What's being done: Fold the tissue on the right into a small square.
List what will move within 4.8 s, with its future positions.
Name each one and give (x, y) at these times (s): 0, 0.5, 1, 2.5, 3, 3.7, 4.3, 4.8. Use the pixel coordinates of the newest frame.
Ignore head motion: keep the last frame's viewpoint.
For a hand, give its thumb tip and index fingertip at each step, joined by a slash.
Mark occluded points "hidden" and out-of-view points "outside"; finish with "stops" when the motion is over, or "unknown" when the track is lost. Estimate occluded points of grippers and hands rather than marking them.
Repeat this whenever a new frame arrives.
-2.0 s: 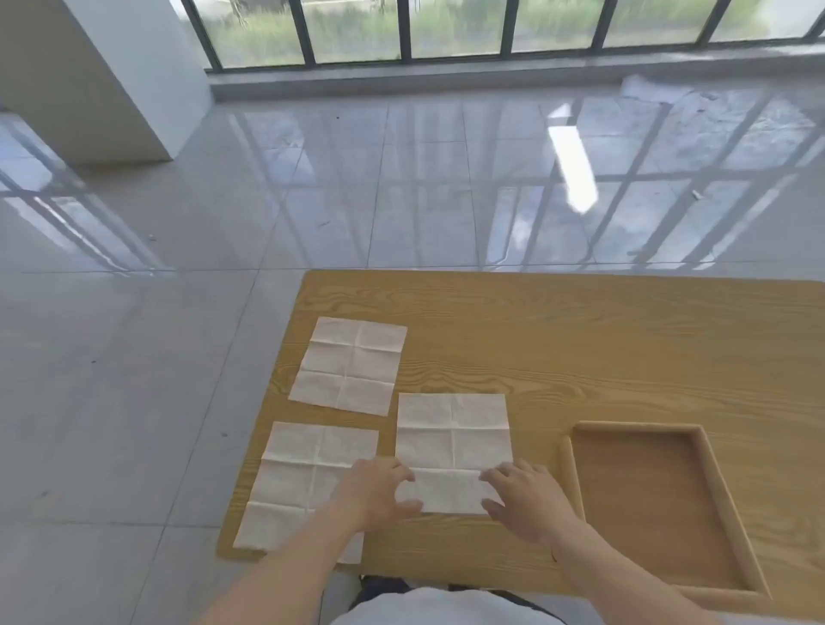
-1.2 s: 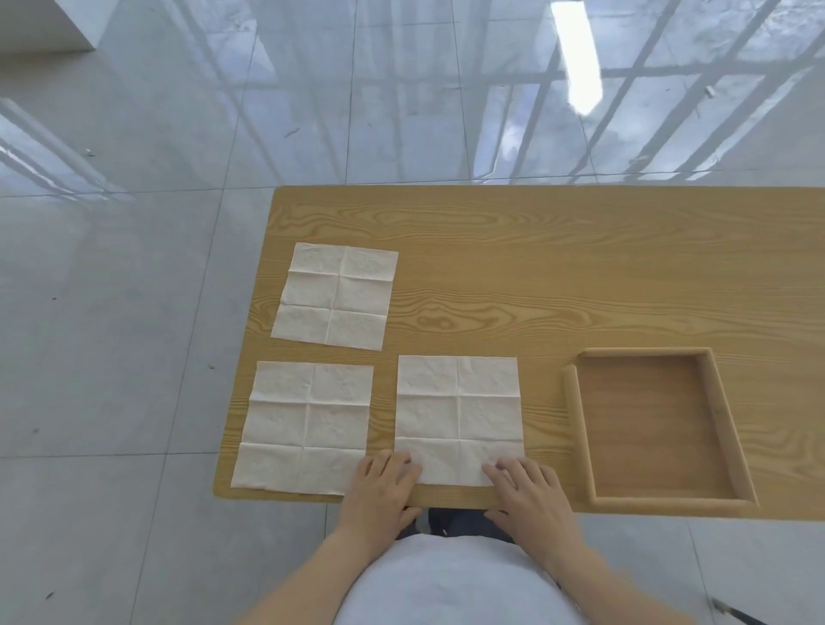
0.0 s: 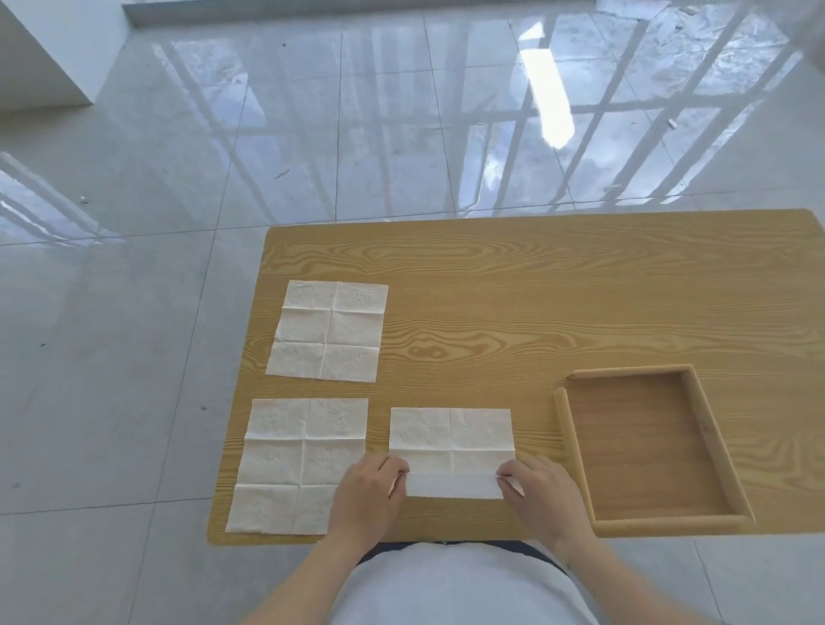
white paper tissue: (451, 454) (452, 452) (452, 454) (463, 435) (460, 447) (459, 446) (454, 451) (447, 439)
left hand: (401, 479)/(407, 478) (403, 454)/(409, 444) (412, 455)/(412, 437) (414, 428)/(417, 429) (397, 482)/(409, 470) (410, 442)/(405, 426) (394, 442)/(400, 443) (413, 416)/(413, 412)
right hand: (503, 482)/(501, 485) (496, 450)/(493, 446) (499, 471)/(495, 455) (512, 440)/(509, 436) (509, 493)/(502, 481) (493, 507)/(542, 446) (480, 513)/(525, 441) (467, 504)/(513, 425)

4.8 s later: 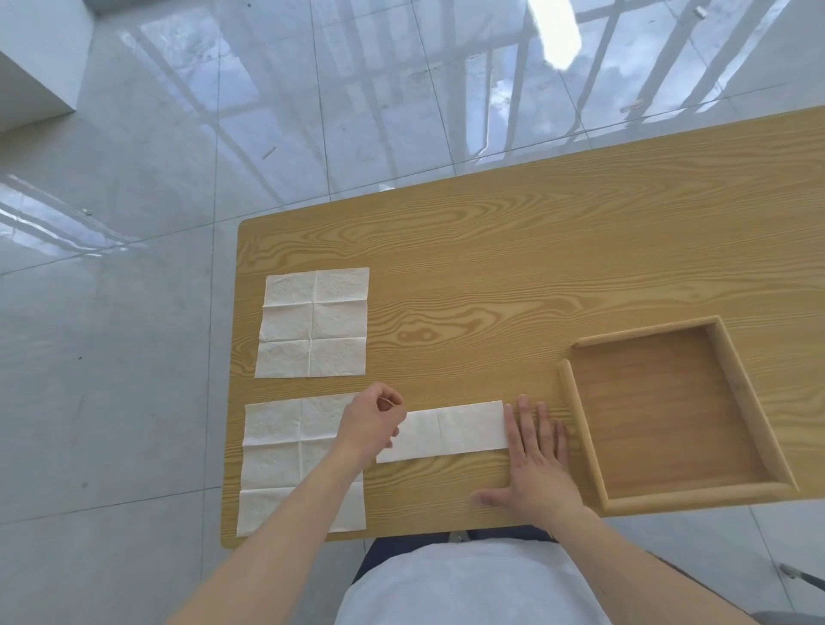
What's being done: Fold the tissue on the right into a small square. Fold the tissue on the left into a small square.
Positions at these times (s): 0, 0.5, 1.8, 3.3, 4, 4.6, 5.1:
white paper tissue: (441, 430) (446, 432) (473, 421) (453, 405) stops
white paper tissue: (300, 464) (300, 464) (300, 464) (303, 465) (306, 484) (301, 469) (306, 467)
left hand: (402, 410)/(401, 405) (395, 431)/(391, 408) (475, 447)/(468, 420) (262, 562)/(262, 521) (239, 557)/(246, 557) (241, 503)/(247, 497) (245, 478)/(250, 477)
right hand: (468, 495)/(514, 405) (469, 493)/(513, 405) (469, 497)/(516, 408) (360, 549)/(354, 509) (364, 548)/(343, 537) (345, 488)/(339, 483) (348, 459)/(346, 451)

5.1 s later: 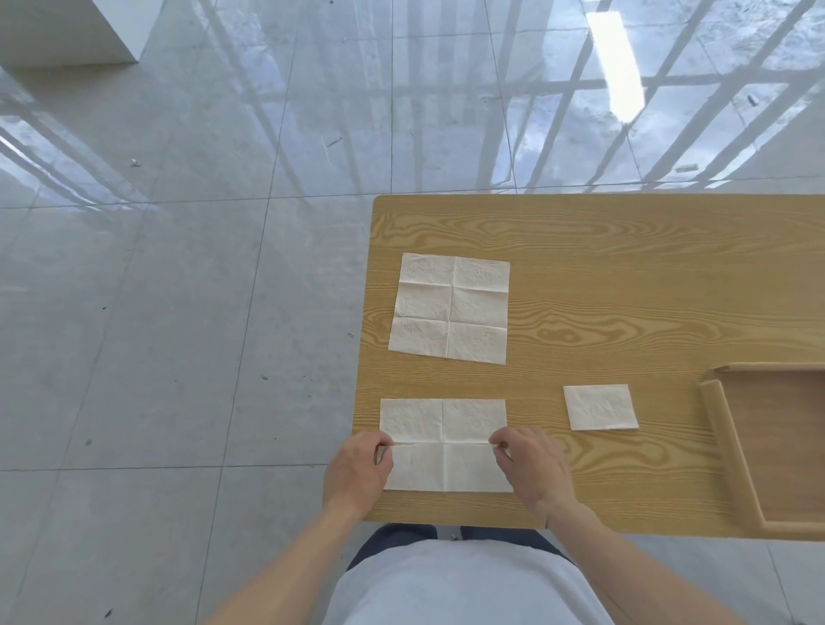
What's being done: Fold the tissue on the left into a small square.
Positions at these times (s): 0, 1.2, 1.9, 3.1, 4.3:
white paper tissue: (443, 446) (446, 438) (439, 436) (464, 435) (491, 435)
left hand: (385, 447)/(390, 447) (399, 440)/(403, 438) (386, 455)/(392, 433) (424, 429)/(422, 431) (465, 436)/(463, 423)
right hand: (497, 443)/(491, 435) (492, 436)/(488, 435) (502, 480)/(489, 450) (498, 503)/(522, 435) (518, 460)/(526, 421)

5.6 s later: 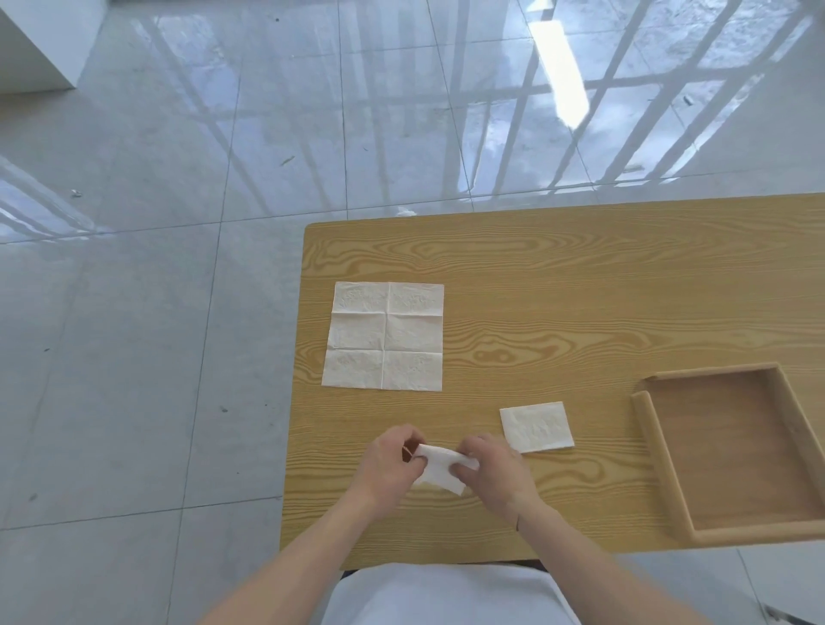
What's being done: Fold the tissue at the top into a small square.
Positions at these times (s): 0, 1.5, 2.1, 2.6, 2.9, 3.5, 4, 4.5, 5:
white paper tissue: (441, 466) (537, 428) stops
white paper tissue: (385, 335) (385, 335) (385, 335) (385, 335) (385, 335) (385, 335) (385, 335) (386, 371) (376, 380)
left hand: (425, 456)/(427, 452) (506, 426)/(505, 420) (504, 424)/(505, 416) (497, 435)/(491, 425) (460, 447)/(454, 437) (332, 423)/(333, 407) (337, 402)/(340, 370) (337, 420)/(337, 416) (338, 430)/(340, 429)
right hand: (455, 464)/(458, 458) (565, 425)/(561, 419) (565, 424)/(572, 420) (569, 423)/(571, 414) (551, 423)/(548, 409) (439, 424)/(443, 405) (419, 408)/(420, 370) (427, 423)/(419, 410) (421, 455)/(412, 420)

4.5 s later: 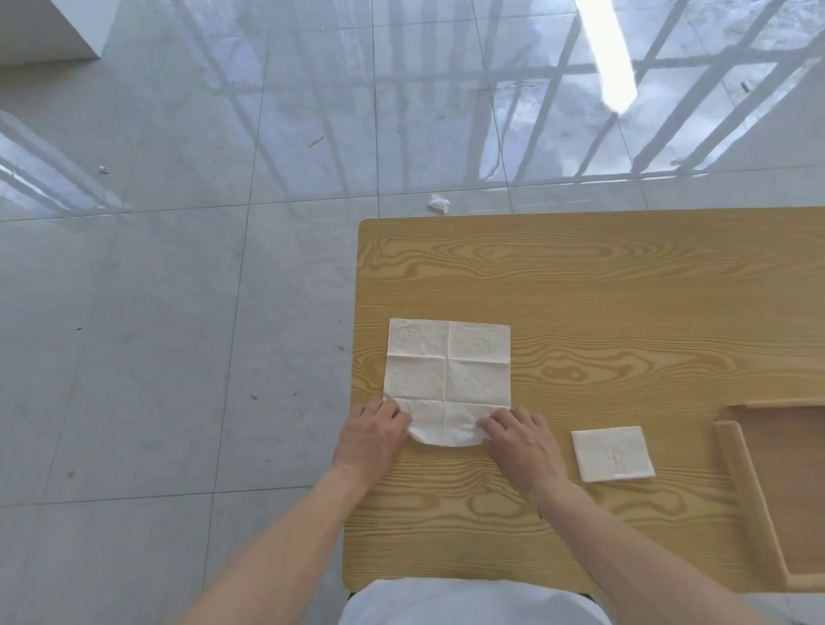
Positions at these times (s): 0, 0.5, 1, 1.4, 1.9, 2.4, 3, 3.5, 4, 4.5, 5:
white paper tissue: (447, 383) (439, 394) (448, 392) (448, 392) (448, 391) (448, 392) (451, 396) (456, 394) (444, 405) (441, 406) (440, 399)
left hand: (399, 435)/(399, 430) (403, 447)/(405, 446) (406, 433)/(406, 424) (395, 400)/(398, 398) (394, 402)/(392, 387) (410, 401)/(407, 379) (409, 389)/(408, 388) (411, 390)/(412, 391) (397, 385)/(398, 379) (391, 400)/(379, 380) (388, 392)/(388, 389)
right hand: (494, 442)/(484, 428) (489, 477)/(480, 440) (490, 433)/(491, 434) (497, 404)/(495, 404) (503, 397)/(503, 387) (494, 404)/(492, 379) (496, 395)/(496, 394) (505, 401)/(508, 398) (496, 399)/(490, 386) (483, 429)/(513, 380) (479, 441)/(515, 390)

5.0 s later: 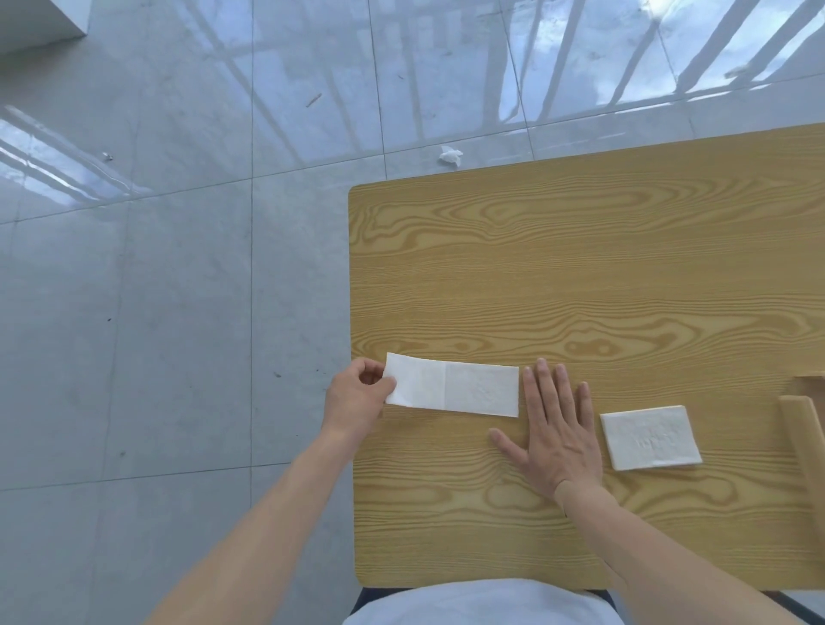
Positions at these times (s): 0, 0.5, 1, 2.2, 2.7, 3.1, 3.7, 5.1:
white paper tissue: (449, 385) (497, 388) (486, 384) (486, 390) (475, 396) (469, 410) (557, 447) (652, 438)
left hand: (389, 382)/(388, 379) (486, 388)/(479, 381) (513, 392)/(505, 384) (453, 381)/(458, 368) (436, 396)/(442, 396) (435, 414)/(434, 413) (518, 449)/(517, 446) (614, 444)/(608, 441)
right hand: (494, 428)/(534, 370) (496, 427)/(536, 370) (496, 426)/(537, 369) (504, 392)/(513, 366) (509, 406)/(508, 402) (500, 417)/(501, 414) (593, 446)/(592, 445) (689, 434)/(695, 433)

